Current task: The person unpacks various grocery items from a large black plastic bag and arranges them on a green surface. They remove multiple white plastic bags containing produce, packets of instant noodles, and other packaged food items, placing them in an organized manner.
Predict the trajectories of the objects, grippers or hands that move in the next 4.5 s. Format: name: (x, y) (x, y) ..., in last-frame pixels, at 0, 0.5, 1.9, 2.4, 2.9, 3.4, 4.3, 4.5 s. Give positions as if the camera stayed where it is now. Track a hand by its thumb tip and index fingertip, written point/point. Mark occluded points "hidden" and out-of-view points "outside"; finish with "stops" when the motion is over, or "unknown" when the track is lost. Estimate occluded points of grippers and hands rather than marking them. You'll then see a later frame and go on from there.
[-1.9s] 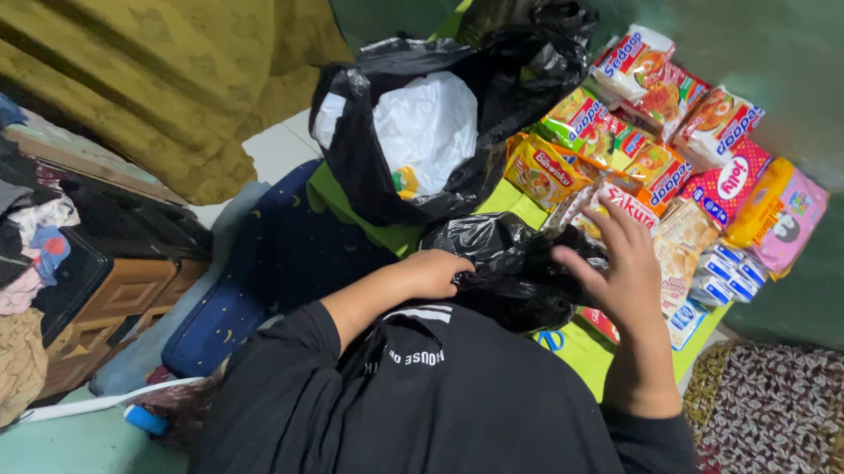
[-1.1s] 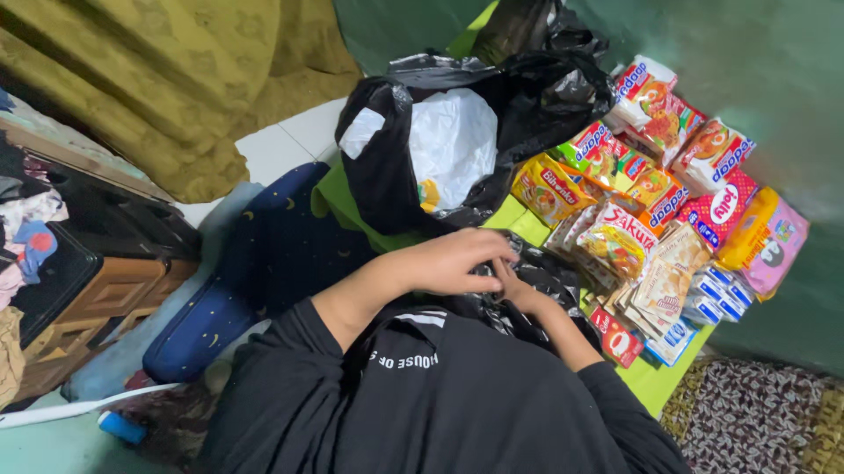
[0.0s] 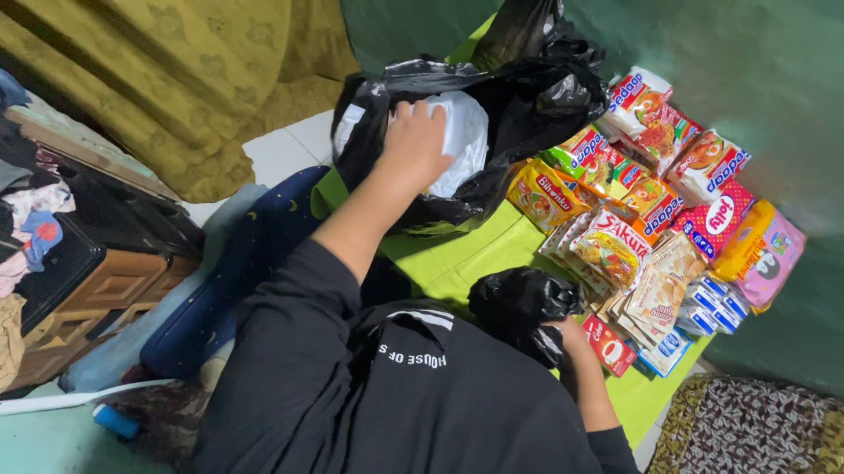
crumpled empty black plastic bag: (525, 307) (599, 303) (660, 325) (626, 245) (513, 222) (493, 232) (459, 249) (441, 246)
white plastic bag with orange and green print: (451, 141) (458, 96) (526, 261) (511, 242) (491, 274) (530, 267) (442, 235) (432, 231)
left hand: (452, 150)/(444, 113) (380, 90)/(387, 70) (506, 274)/(529, 231) (474, 258)/(485, 255) (470, 245)/(469, 213) (487, 315)/(531, 265) (409, 257)/(365, 210) (389, 237)/(351, 204)
right hand: (533, 318)/(530, 305) (588, 291)/(580, 272) (678, 303)/(667, 283) (626, 238)/(622, 221) (514, 220)/(514, 203) (441, 268)/(436, 247) (457, 273)/(469, 234) (453, 262)/(452, 238)

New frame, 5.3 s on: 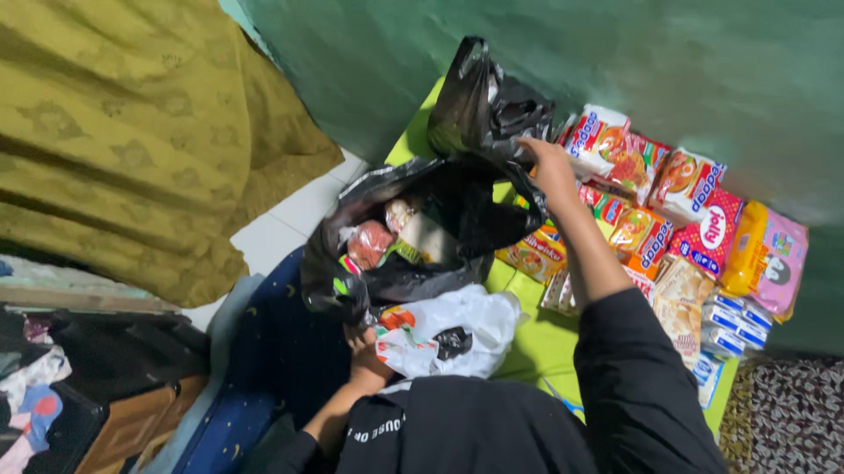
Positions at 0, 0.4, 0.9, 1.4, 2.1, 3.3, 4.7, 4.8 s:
white plastic bag with orange and green print: (448, 332) (509, 302) stops
small black plastic bag of white packets: (485, 112) (479, 113) (481, 112) (542, 89) (561, 391) (563, 402) (545, 415) (548, 412)
small knotted white packet: hidden hidden hidden hidden hidden hidden (547, 407) (578, 404)
left hand: (404, 345)/(370, 318) (381, 385)/(339, 335) (380, 375)/(333, 333) (403, 395)/(380, 347) (407, 370)/(415, 348) (486, 440)/(502, 374) (491, 337)/(491, 309) (494, 335)/(492, 308)
right hand: (511, 164)/(519, 138) (482, 127)/(508, 87) (493, 46)/(495, 55) (743, 22)/(745, 44) (725, 423)/(715, 429) (672, 418)/(670, 407) (569, 409)/(561, 395) (608, 381)/(599, 375)

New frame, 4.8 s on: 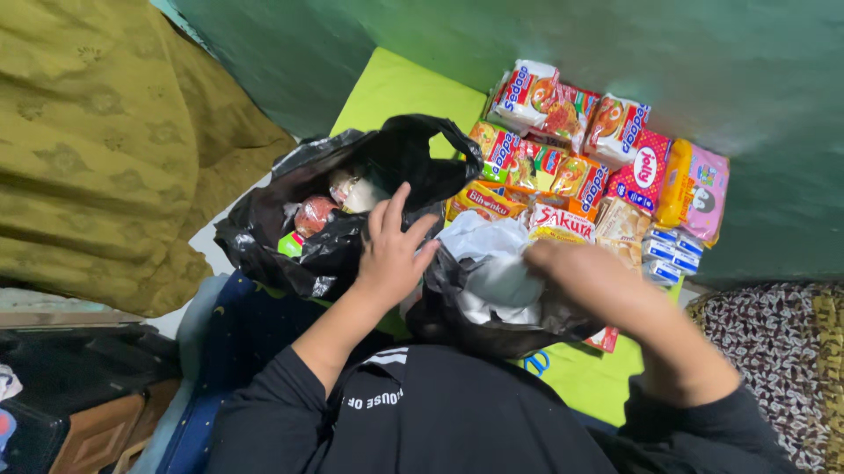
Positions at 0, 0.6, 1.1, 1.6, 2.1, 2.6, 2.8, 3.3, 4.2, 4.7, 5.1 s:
small black plastic bag of white packets: (494, 309) (487, 274) (466, 257) (488, 246) (493, 271) (473, 286) (468, 289) (491, 295) (481, 221) (481, 221) (494, 284)
large black grocery bag: (343, 211) (343, 211) (343, 211) (343, 211) (343, 211) (343, 211) (343, 211) (343, 211) (345, 159) (332, 178) (332, 178)
small knotted white packet: (504, 280) (470, 71) (469, 83) (467, 72) (476, 67) stops
small knotted white packet: hidden hidden hidden hidden hidden hidden hidden (525, 244) (448, 67) stops
left hand: (439, 249)/(435, 223) (442, 277)/(435, 266) (429, 270)/(423, 267) (439, 279)/(433, 264) (457, 283)/(437, 238) (433, 277)/(430, 242) (427, 270)/(422, 251) (431, 259)/(424, 240) (432, 180)/(403, 127) (461, 207)/(466, 169) (464, 275)/(465, 272)
right hand: (544, 272)/(538, 270) (488, 65)/(490, 49) (487, 57)/(490, 56) (501, 63)/(505, 56) (498, 271)/(485, 259) (479, 270)/(484, 267) (484, 274)/(487, 273) (553, 213)/(559, 203) (459, 48)/(463, 52) (472, 76)/(480, 55) (497, 239)/(496, 238)

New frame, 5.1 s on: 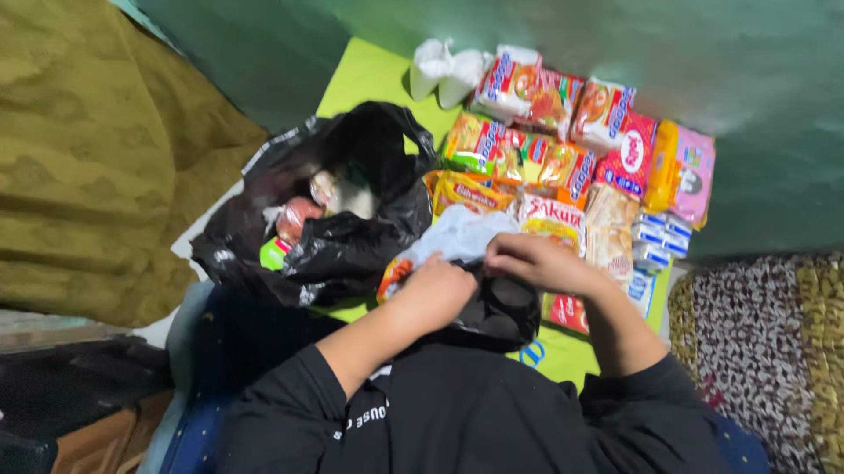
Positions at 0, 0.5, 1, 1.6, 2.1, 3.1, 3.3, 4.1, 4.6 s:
small black plastic bag of white packets: (494, 309) (479, 305) (479, 305) (471, 317) (468, 285) (468, 285) (468, 285) (463, 302) (470, 290)
small knotted white packet: hidden hidden hidden (510, 307) (483, 145) (443, 109) (439, 105) (434, 116) (434, 116)
left hand: (462, 295)/(463, 293) (449, 289)/(453, 270) (487, 320)/(489, 308) (492, 310)/(500, 271) (445, 221)/(424, 169) (432, 224)/(414, 173) (445, 231)/(439, 186) (421, 284)/(440, 234) (422, 287)/(442, 239)
right hand: (495, 261)/(493, 259) (508, 319)/(494, 294) (519, 315)/(519, 299) (536, 308)/(535, 300) (506, 120)/(511, 116) (468, 98)/(465, 90) (462, 105)/(460, 90) (467, 292)/(462, 272) (443, 288)/(435, 274)

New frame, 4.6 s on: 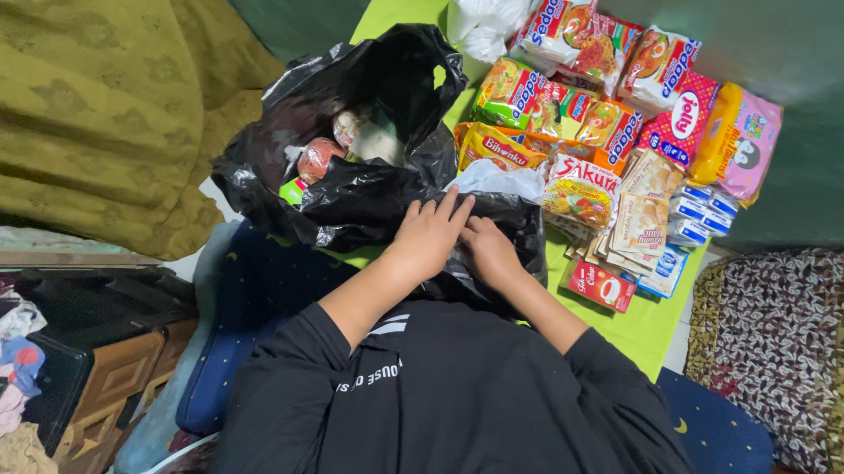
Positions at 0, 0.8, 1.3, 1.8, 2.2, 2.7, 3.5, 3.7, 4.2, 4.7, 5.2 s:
small black plastic bag of white packets: (491, 254) (483, 265) (483, 265) (483, 265) (483, 265) (483, 265) (465, 286) (459, 289) (468, 272) (472, 288) (491, 268)
large black grocery bag: (340, 142) (340, 142) (349, 147) (352, 130) (347, 137) (334, 155) stops
small knotted white packet: hidden (523, 186) (461, 52) (453, 53) (445, 57) (438, 54) stops
small knotted white packet: hidden hidden hidden hidden hidden hidden hidden hidden hidden (478, 280) (475, 25)
left hand: (444, 246)/(469, 197) (493, 216)/(487, 152) (458, 176)/(422, 113) (452, 169)/(418, 104) (457, 175)/(425, 111) (470, 194)/(467, 142) (445, 289)/(453, 279) (422, 305)/(419, 306) (427, 284)/(431, 279) (424, 257)/(441, 228) (461, 215)/(466, 211)
right hand: (465, 249)/(457, 234) (543, 165)/(562, 154) (474, 14)/(481, 29) (470, 24)/(472, 36) (467, 31)/(473, 41) (478, 46)/(479, 48) (501, 311)/(489, 291) (490, 319)/(475, 315) (442, 293)/(439, 287) (505, 274)/(503, 264) (493, 2)/outside

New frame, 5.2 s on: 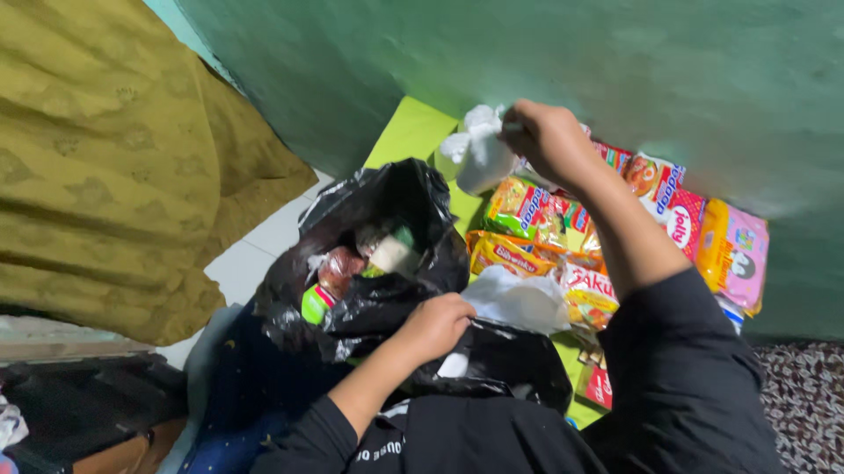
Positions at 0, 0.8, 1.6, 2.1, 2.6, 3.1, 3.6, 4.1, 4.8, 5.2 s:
small black plastic bag of white packets: (494, 365) (499, 330) (489, 374) (496, 374) (492, 374) (495, 376) (499, 383) (523, 385) (479, 355) (494, 353)
small knotted white packet: (485, 161) (446, 116) stops
small knotted white packet: hidden hidden hidden hidden hidden (499, 363) (507, 383) (548, 320) (470, 180) (471, 186)
left hand: (466, 320)/(471, 315) (470, 310)/(474, 307) (469, 329)/(468, 326) (479, 345)/(477, 340) (477, 346)/(475, 339) (481, 345)/(480, 338) (481, 341)/(478, 335) (480, 332)/(486, 325) (477, 327)/(471, 322) (476, 326)/(471, 320)
right hand: (502, 137)/(509, 130) (462, 101)/(465, 96) (489, 342)/(483, 337) (535, 413)/(528, 404) (520, 352)/(522, 345) (525, 370)/(525, 366) (523, 375)/(523, 364) (577, 297)/(597, 291) (477, 167)/(491, 169) (494, 173)/(504, 173)

